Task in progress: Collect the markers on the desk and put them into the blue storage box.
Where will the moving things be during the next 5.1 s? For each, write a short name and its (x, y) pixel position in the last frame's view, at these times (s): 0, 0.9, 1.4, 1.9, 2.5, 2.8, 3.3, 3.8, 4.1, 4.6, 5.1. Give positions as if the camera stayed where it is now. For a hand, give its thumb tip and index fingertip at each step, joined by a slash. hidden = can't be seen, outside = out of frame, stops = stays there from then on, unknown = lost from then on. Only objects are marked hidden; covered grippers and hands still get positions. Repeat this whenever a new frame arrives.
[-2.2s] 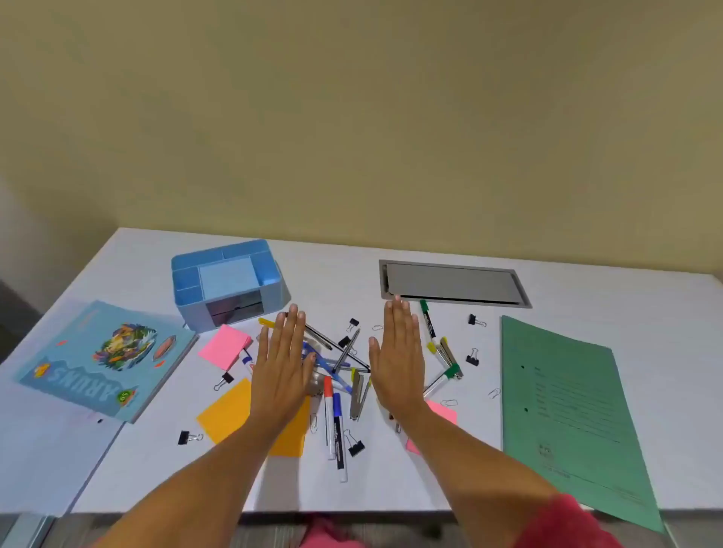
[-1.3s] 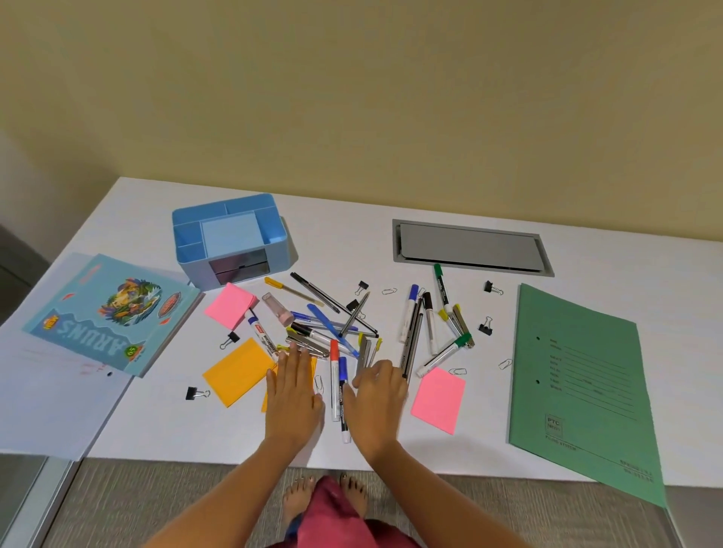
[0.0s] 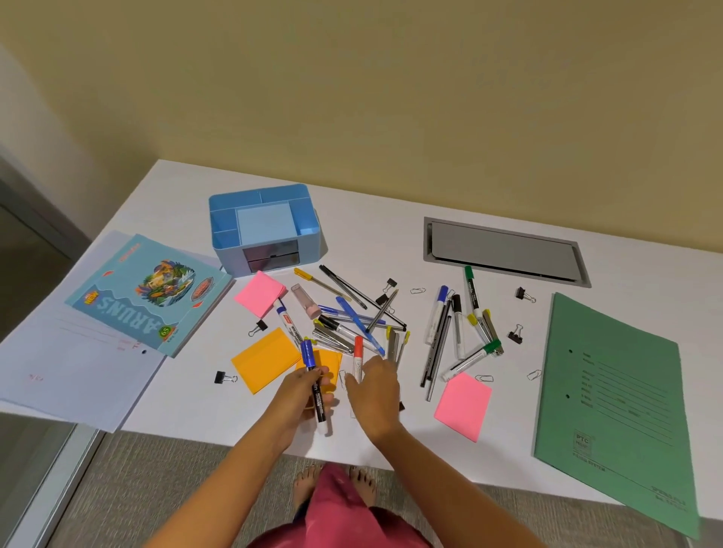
blue-capped marker with black label: (315, 386) (287, 375) (261, 370) (280, 354) (283, 351) (287, 357) (291, 362) (292, 363) (311, 362) (342, 361) (370, 358)
red-capped white marker: (357, 368) (279, 379) (255, 374) (274, 359) hidden hidden hidden hidden hidden hidden hidden
white marker with blue band: (289, 324) (289, 324) (288, 323) (293, 333) (270, 350) (273, 356) (279, 360) (279, 359) (299, 356) hidden hidden
thick black-capped white marker: (340, 331) (340, 331) (340, 331) (340, 331) (340, 331) (340, 328) (341, 331) (340, 316) (310, 350) (328, 366) (358, 361)
green-capped white marker: (471, 359) (471, 359) (471, 359) (471, 359) (471, 359) (471, 359) (471, 359) (471, 359) (471, 359) (478, 353) (487, 348)
left hand: (322, 370)/(331, 374) (292, 366)/(299, 372) (273, 364)/(276, 363) (293, 337)/(300, 345) (293, 339)/(295, 336) (295, 345)/(298, 346) (300, 354)/(302, 353) (306, 349)/(308, 359) (328, 341)/(331, 348) (352, 359)/(354, 355) (377, 347)/(382, 351)
right hand: (351, 367)/(367, 362) (299, 355)/(304, 358) (294, 333)/(308, 328) (302, 350)/(311, 362) (363, 328)/(362, 325) (357, 331)/(358, 333) (364, 334)/(369, 327) (351, 336)/(358, 337) (320, 376)/(326, 382) (457, 355)/(461, 359) (474, 344)/(476, 359)

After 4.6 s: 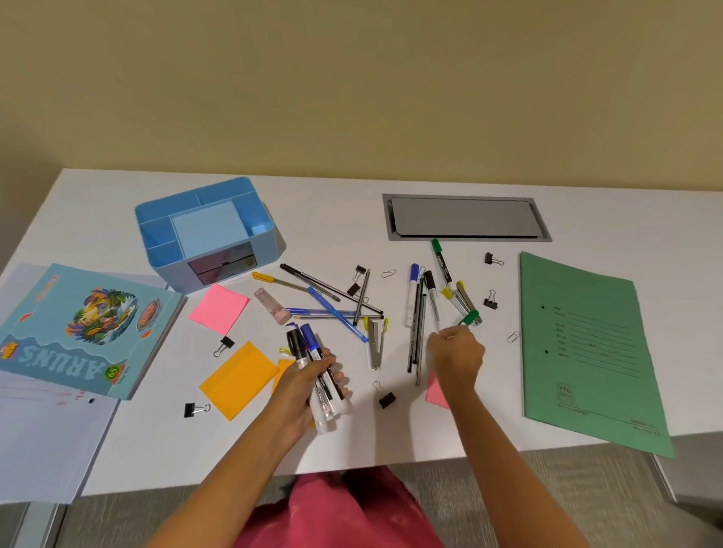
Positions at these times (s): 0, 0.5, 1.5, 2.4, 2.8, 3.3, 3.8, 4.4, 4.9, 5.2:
blue-capped marker with black label: (323, 368) (351, 359) (364, 344) (366, 324) (366, 316) (365, 317) hidden hidden hidden hidden
thick black-capped white marker: (308, 379) (340, 366) (353, 350) (370, 315) (356, 318) (357, 319) (361, 307) (354, 324) stops
green-capped white marker: (459, 328) (468, 320) (352, 337) (356, 316) (357, 307) hidden hidden hidden hidden hidden
black-capped white marker: (434, 301) (434, 301) (434, 294) (362, 320) (344, 324) (344, 323) (342, 323) (338, 323) (344, 323) (348, 322)
blue-capped white marker: (411, 295) (411, 295) (411, 295) (411, 295) (412, 290) (395, 290) (357, 317) (352, 322) stops
green-capped marker with black label: (443, 264) (443, 264) (443, 264) (443, 264) (443, 264) (443, 264) (443, 264) (441, 260) (408, 258) (362, 306)
left hand: (334, 362)/(335, 358) (358, 344)/(364, 348) (371, 327)/(372, 339) (369, 287)/(388, 307) (374, 301)/(375, 311) (375, 301)/(376, 311) (380, 290)/(384, 301) (375, 304)/(370, 313) (377, 303)/(374, 306) (364, 288)/(377, 297)
right hand: (439, 334)/(443, 337) (454, 320)/(457, 334) (440, 311)/(442, 308) (378, 335)/(390, 335) (411, 297)/(415, 302) (398, 296)/(411, 306) (366, 321)/(378, 322) (441, 265)/(456, 266) (410, 274)/(415, 284) (367, 318)/(384, 317)

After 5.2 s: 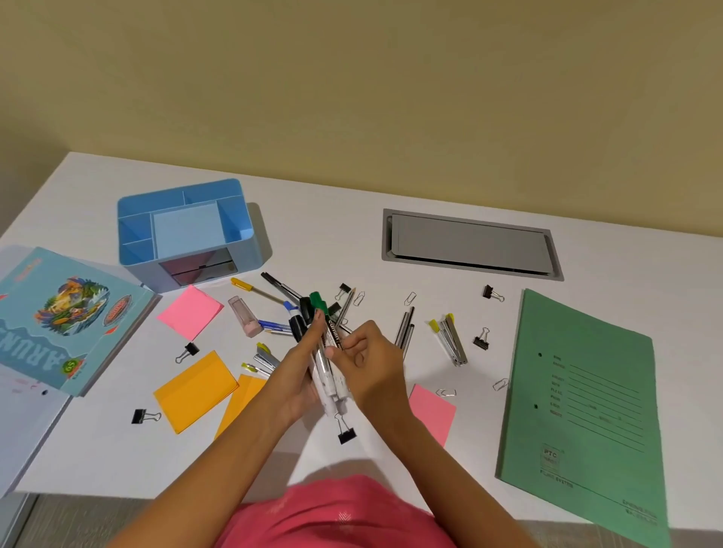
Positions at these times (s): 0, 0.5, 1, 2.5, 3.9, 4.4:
thick black-capped white marker: (310, 358) (283, 370) (278, 365) hidden (170, 360) (160, 351)
black-capped white marker: (317, 345) (288, 354) (295, 369) hidden (181, 359) (171, 352)
blue-capped white marker: (323, 347) (313, 350) (318, 349) hidden (209, 355) hidden
green-capped marker with black label: (327, 333) (301, 353) (310, 360) hidden (218, 332) (198, 333)
left hand: (330, 316)/(346, 326) (318, 341)/(317, 337) (332, 365)/(318, 344) (263, 362)/(244, 314) (201, 337)/(213, 337) (194, 334)/(208, 340)
right hand: (327, 349)/(347, 349) (350, 361)/(342, 365) (323, 366)/(296, 358) (210, 323)/(223, 291) (172, 353)/(201, 335) (186, 330)/(190, 331)

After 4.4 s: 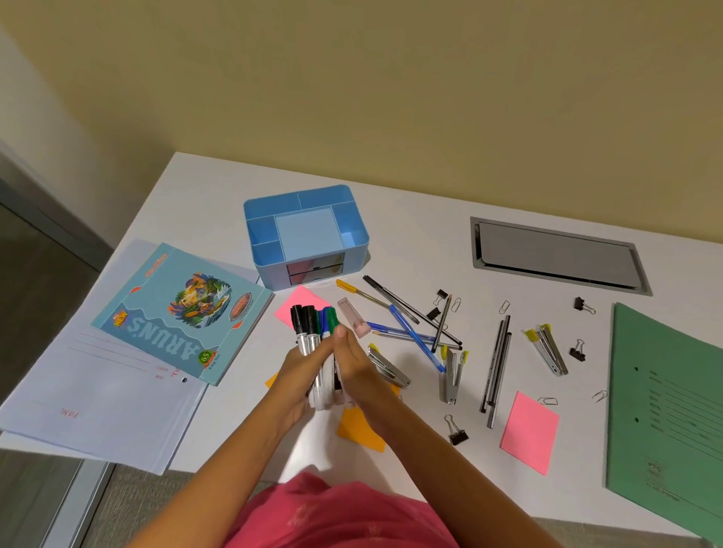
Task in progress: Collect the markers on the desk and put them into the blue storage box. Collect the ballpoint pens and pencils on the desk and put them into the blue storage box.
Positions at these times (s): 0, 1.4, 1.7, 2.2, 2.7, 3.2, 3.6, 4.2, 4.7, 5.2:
red-capped white marker: hidden (357, 333) (364, 296) (346, 180) (280, 160) (258, 219) (266, 237) stops
left hand: (341, 335)/(338, 340) (365, 353)/(371, 341) (375, 345)/(355, 294) (224, 258)/(244, 241) (236, 242)/(243, 222) (240, 239)/(232, 210) (236, 246)/(248, 228) (225, 244)/(246, 226) (258, 349)/(287, 343) (280, 360)/(307, 356)
right hand: (335, 331)/(326, 330) (336, 349)/(363, 326) (341, 309)/(365, 295) (318, 195)/(337, 189) (256, 179)/(274, 161) (241, 233)/(258, 211) (246, 251)/(259, 228) (261, 243)/(262, 222) (362, 355)/(358, 348) (417, 356)/(426, 345)

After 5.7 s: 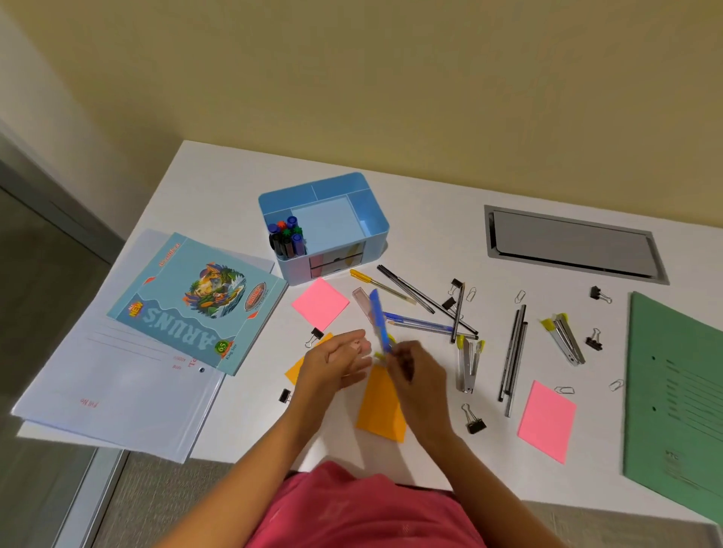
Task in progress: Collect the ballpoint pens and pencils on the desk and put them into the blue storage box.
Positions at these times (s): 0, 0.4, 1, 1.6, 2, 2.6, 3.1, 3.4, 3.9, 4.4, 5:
solid blue ballpoint pen: (382, 325) (339, 345) (337, 349) (359, 345) (345, 344) (350, 327) (347, 322) (344, 326) (340, 331) (352, 324) (377, 314)
clear ballpoint pen with blue cap: (419, 323) (419, 323) (412, 312) (365, 342) (353, 341) (358, 322) (353, 317) (351, 323) (348, 329) (361, 322) (381, 311)
black-capped ballpoint pen: (406, 288) (406, 288) (406, 288) (406, 288) (405, 288) (376, 295) (351, 308) (349, 315) (343, 318) (357, 315) hidden
yellow ballpoint pen: (381, 285) (381, 285) (381, 285) (381, 285) (381, 285) (381, 285) (381, 285) (381, 286) (393, 290) (356, 320) (386, 310)
left hand: (356, 345)/(366, 335) (351, 344)/(358, 342) (346, 346)/(356, 346) (369, 339)/(376, 341) (356, 338)/(363, 339) (360, 319)/(367, 319) (354, 312)/(364, 312) (350, 316)/(359, 318) (352, 325)/(355, 320) (375, 332)/(387, 326) (381, 334)/(385, 307)
right hand: (387, 356)/(389, 356) (412, 328)/(403, 334) (428, 313)/(428, 312) (387, 340)/(385, 346) (434, 301)/(433, 297) (397, 324)/(400, 324) (393, 314)/(396, 318) (408, 295)/(410, 285) (412, 308)/(416, 310) (377, 352)/(385, 354) (369, 309)/(369, 283)

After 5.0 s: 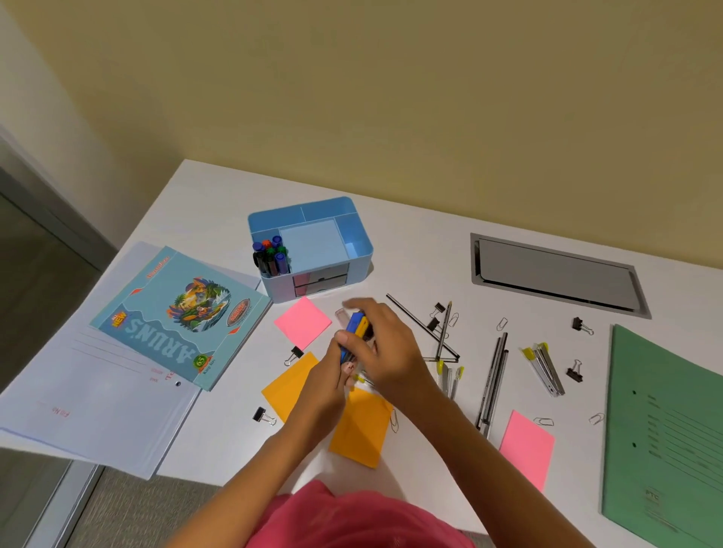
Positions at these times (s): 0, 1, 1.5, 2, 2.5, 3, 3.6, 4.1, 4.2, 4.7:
solid blue ballpoint pen: (351, 334) (293, 174) (265, 224) (259, 241) stops
clear ballpoint pen with blue cap: (356, 332) (301, 189) hidden hidden hidden hidden hidden hidden hidden hidden
yellow ballpoint pen: (361, 331) (313, 189) (293, 217) (279, 237) stops
black and silver striped pencil: (443, 331) hidden hidden hidden hidden (448, 328) (356, 372) (354, 378) (356, 379) (390, 378)
black and silver striped pencil: (430, 359) (430, 359) (430, 359) (430, 359) (430, 359) (430, 359) (430, 359) (410, 359) (411, 360) (393, 369)
left hand: (356, 355)/(361, 328) (257, 268)/(233, 236) (268, 261)/(245, 235) (260, 277)/(237, 253) (265, 315)/(269, 306) (311, 352)/(319, 349) (362, 365)/(366, 373) (357, 367)/(364, 372) (360, 367)/(367, 372) (396, 369)/(403, 371)
right hand: (342, 329)/(344, 303) (338, 182)/(319, 166) (285, 223)/(266, 224) (300, 234)/(270, 218) (405, 310)/(395, 305) (446, 346)/(446, 359) (366, 396)/(375, 401) (437, 359)/(428, 351) (438, 357)/(429, 349) (407, 397)/(406, 396)

